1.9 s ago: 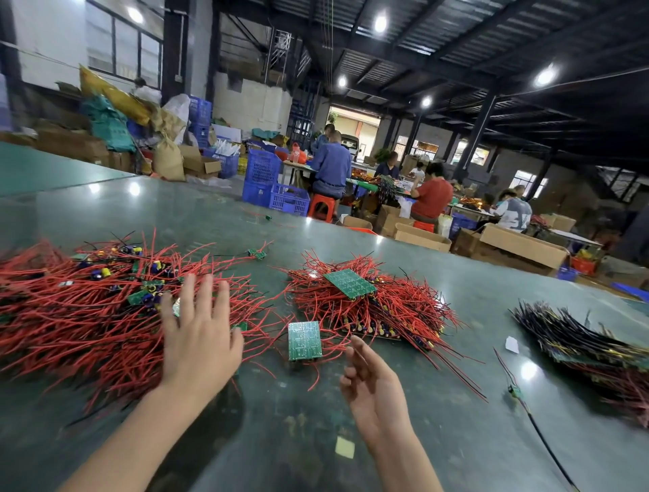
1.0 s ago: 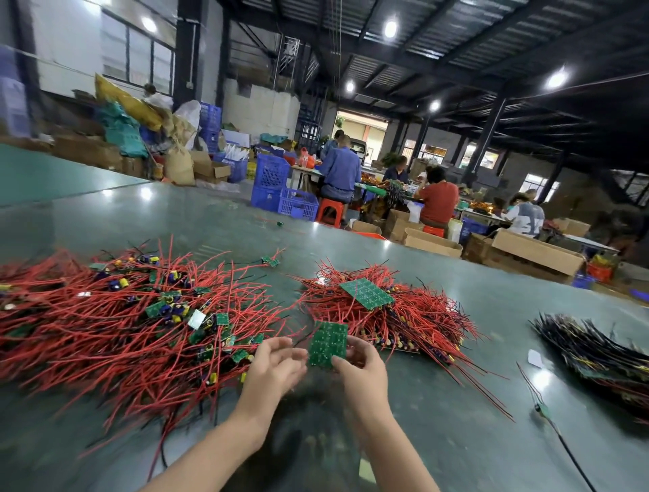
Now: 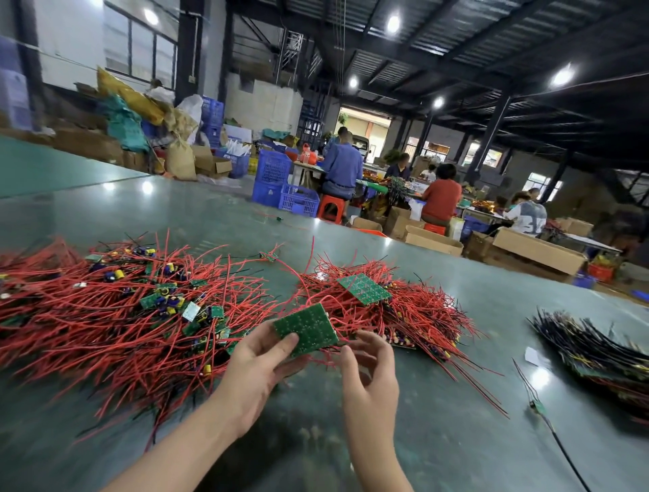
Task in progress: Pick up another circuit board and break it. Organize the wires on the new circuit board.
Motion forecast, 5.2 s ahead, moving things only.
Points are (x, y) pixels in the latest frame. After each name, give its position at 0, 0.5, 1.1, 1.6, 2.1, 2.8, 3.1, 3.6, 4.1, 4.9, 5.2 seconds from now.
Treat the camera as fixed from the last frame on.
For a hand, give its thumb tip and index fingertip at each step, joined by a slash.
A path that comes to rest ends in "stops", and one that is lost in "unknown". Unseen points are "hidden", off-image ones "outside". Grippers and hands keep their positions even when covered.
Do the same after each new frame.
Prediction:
green circuit board with red wires: (306, 330) (332, 356) (314, 367) (317, 365) (316, 367) (313, 373) (316, 375) (316, 378) (316, 378) (413, 361) (403, 354)
small green circuit board strip with red wires: hidden hidden hidden hidden hidden hidden hidden hidden hidden (293, 354) (351, 335)
left hand: (296, 340)/(302, 325) (313, 365)/(289, 323) (319, 372)/(314, 345) (312, 368)/(316, 351) (312, 375)/(316, 354) (310, 383)/(310, 370) (311, 388)/(311, 376) (310, 390)/(312, 378) (311, 390)/(315, 377) (300, 366)/(293, 344) (338, 360)/(340, 315)
right hand: (341, 348)/(349, 337) (338, 351)/(339, 330) (324, 367)/(318, 346) (321, 372)/(320, 340) (322, 378)/(321, 343) (315, 384)/(318, 354) (317, 388)/(319, 360) (322, 393)/(327, 361) (323, 394)/(333, 357) (405, 353)/(428, 341) (398, 349)/(419, 336)

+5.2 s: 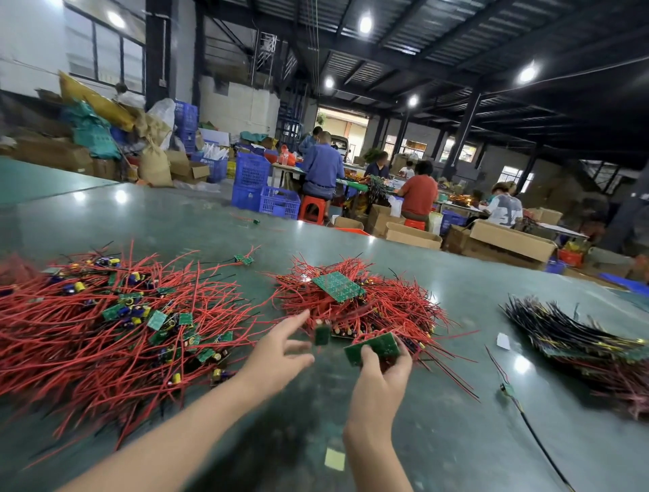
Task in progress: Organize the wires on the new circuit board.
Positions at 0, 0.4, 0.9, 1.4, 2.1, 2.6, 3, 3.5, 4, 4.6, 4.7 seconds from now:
green circuit board with red wires: (372, 349) (321, 356) (294, 349) (289, 357) (289, 360) (285, 358) (282, 362) (288, 365) (249, 341) (309, 363) (310, 366)
left hand: (310, 359)/(311, 315) (296, 346)/(326, 385) (287, 355)/(297, 358) (289, 369)/(290, 355) (291, 371)/(293, 362) (289, 369)/(287, 359) (284, 371)/(289, 362) (288, 364)/(294, 368) (247, 333)/(263, 334) (293, 360)/(312, 366) (299, 369)/(312, 368)
right hand: (367, 344)/(387, 330) (315, 344)/(323, 339) (319, 347)/(304, 338) (301, 359)/(299, 354) (300, 376)/(287, 360) (288, 367)/(299, 364) (294, 370)/(289, 372) (303, 362)/(286, 361) (352, 339)/(350, 335) (299, 355)/(294, 346) (295, 357)/(290, 349)

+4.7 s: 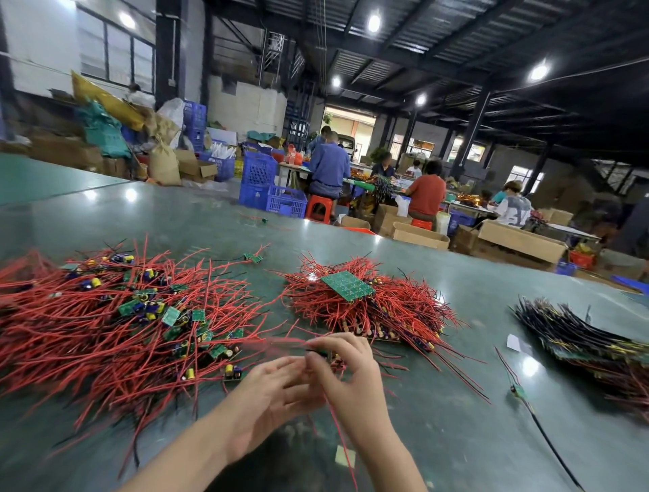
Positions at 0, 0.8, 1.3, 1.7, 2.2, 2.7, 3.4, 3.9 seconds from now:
green circuit board with red wires: (322, 363) (316, 376) (312, 367) (314, 370) (302, 371) (274, 359) (270, 361) (263, 361)
left hand: (312, 367)/(324, 365) (313, 378)/(314, 391) (317, 364)/(323, 384) (316, 366)/(332, 387) (305, 356)/(311, 375) (301, 348)/(288, 368) (291, 348)/(269, 366) (289, 348)/(270, 367)
right hand: (307, 355)/(303, 346) (317, 353)/(308, 339) (326, 349)/(315, 344) (328, 343)/(317, 341) (328, 336)/(324, 337) (343, 331)/(331, 329) (343, 350)/(330, 359) (357, 331)/(336, 341)

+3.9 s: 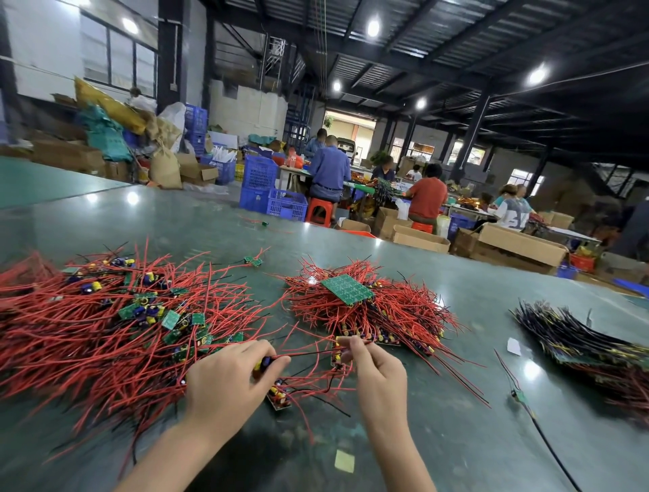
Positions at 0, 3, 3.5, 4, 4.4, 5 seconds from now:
green circuit board with red wires: (262, 365) (307, 375) (299, 376) (279, 379) (277, 381) (270, 377)
right hand: (356, 335)/(335, 345) (306, 366)/(302, 367) (303, 361)/(305, 361) (313, 355)/(314, 361) (313, 353)/(316, 354) (331, 343)/(332, 346)

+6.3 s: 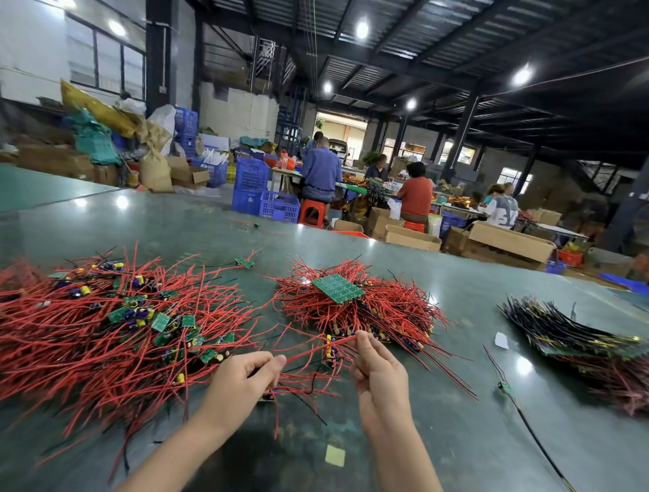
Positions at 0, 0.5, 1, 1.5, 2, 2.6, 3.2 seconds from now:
green circuit board with red wires: (258, 371) (227, 311) hidden hidden hidden hidden hidden
circuit board strip with red and black wires: (268, 393) (268, 393) (268, 393) (270, 389) (266, 366) (286, 361) (288, 358)
left hand: (282, 354)/(271, 390) (229, 293)/(243, 296) (250, 337)/(271, 321) (272, 387)/(280, 363) (276, 378)/(264, 372) (296, 379)/(285, 361) (280, 369)/(279, 358)
right hand: (353, 336)/(351, 333) (371, 344)/(364, 334) (366, 338)/(358, 329) (376, 337)/(370, 329) (293, 367)/(301, 399) (295, 353)/(292, 353) (287, 366)/(294, 362)

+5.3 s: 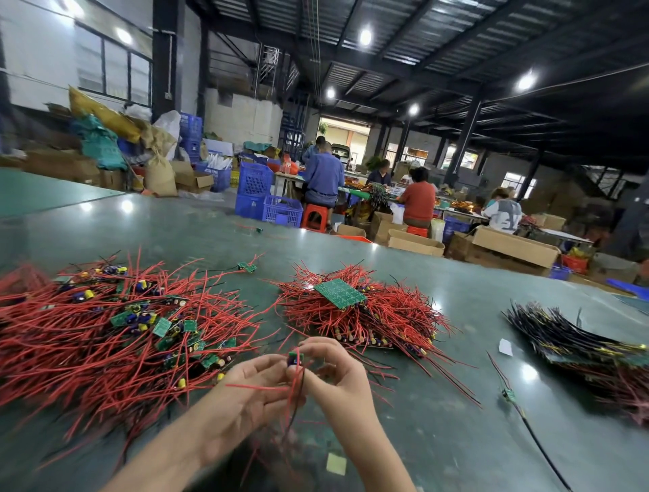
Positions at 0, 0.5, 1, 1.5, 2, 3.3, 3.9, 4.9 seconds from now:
circuit board strip with red and black wires: (294, 361) (301, 371) (286, 379) (283, 381) (276, 378) (248, 369) (246, 373) (253, 380)
right hand: (286, 372)/(286, 356) (310, 352)/(300, 353) (300, 360)/(293, 358) (314, 351)/(310, 347) (322, 346)/(319, 346) (313, 360)/(311, 356) (317, 363)/(315, 361) (344, 341)/(342, 337)

